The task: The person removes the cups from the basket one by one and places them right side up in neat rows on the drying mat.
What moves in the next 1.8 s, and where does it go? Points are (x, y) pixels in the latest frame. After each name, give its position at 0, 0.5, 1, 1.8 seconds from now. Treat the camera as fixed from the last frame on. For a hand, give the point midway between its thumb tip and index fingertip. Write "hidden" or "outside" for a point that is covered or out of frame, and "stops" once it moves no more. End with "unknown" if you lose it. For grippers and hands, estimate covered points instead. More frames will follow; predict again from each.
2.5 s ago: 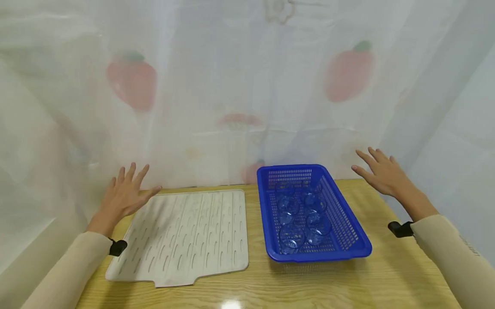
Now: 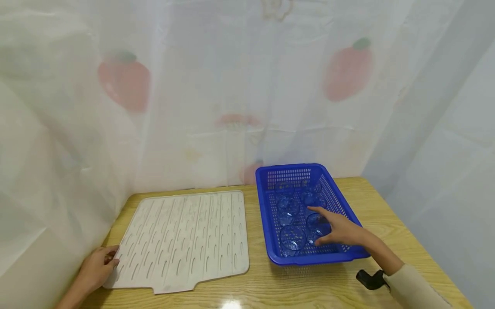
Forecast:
clear blue glass cup: (317, 228) (317, 227) (323, 218) (309, 198)
white drying mat: (186, 238) (186, 238) (187, 238) (198, 236)
left hand: (114, 255) (114, 255) (112, 253) (126, 249)
right hand: (310, 226) (312, 225) (315, 215) (301, 196)

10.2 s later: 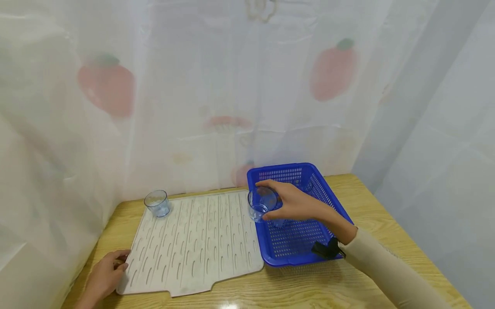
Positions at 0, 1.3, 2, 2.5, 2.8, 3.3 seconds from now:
clear blue glass cup: (261, 204) (195, 181) (188, 196) (187, 198) (183, 198) (183, 198)
right hand: (257, 202) (191, 178) (185, 193) (184, 193) (186, 190) (186, 178)

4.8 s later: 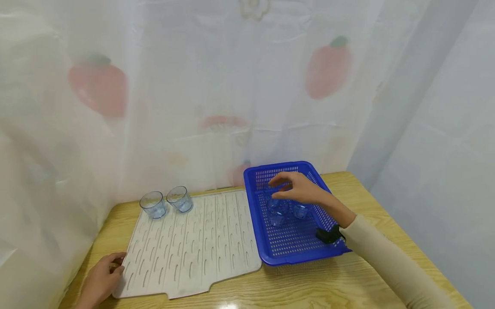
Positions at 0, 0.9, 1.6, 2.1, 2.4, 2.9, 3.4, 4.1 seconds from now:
clear blue glass cup: (302, 209) (302, 209) (302, 209) (298, 205) (298, 206) (299, 199) (296, 190) (282, 186)
right hand: (270, 192) (296, 195) (299, 199) (293, 205) (294, 207) (295, 198) (292, 189) (278, 184)

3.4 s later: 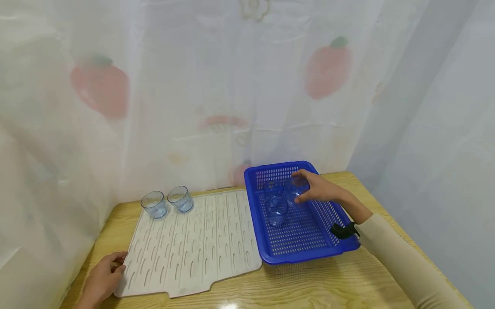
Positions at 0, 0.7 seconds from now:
clear blue glass cup: (297, 190) (283, 186)
right hand: (293, 189) (279, 185)

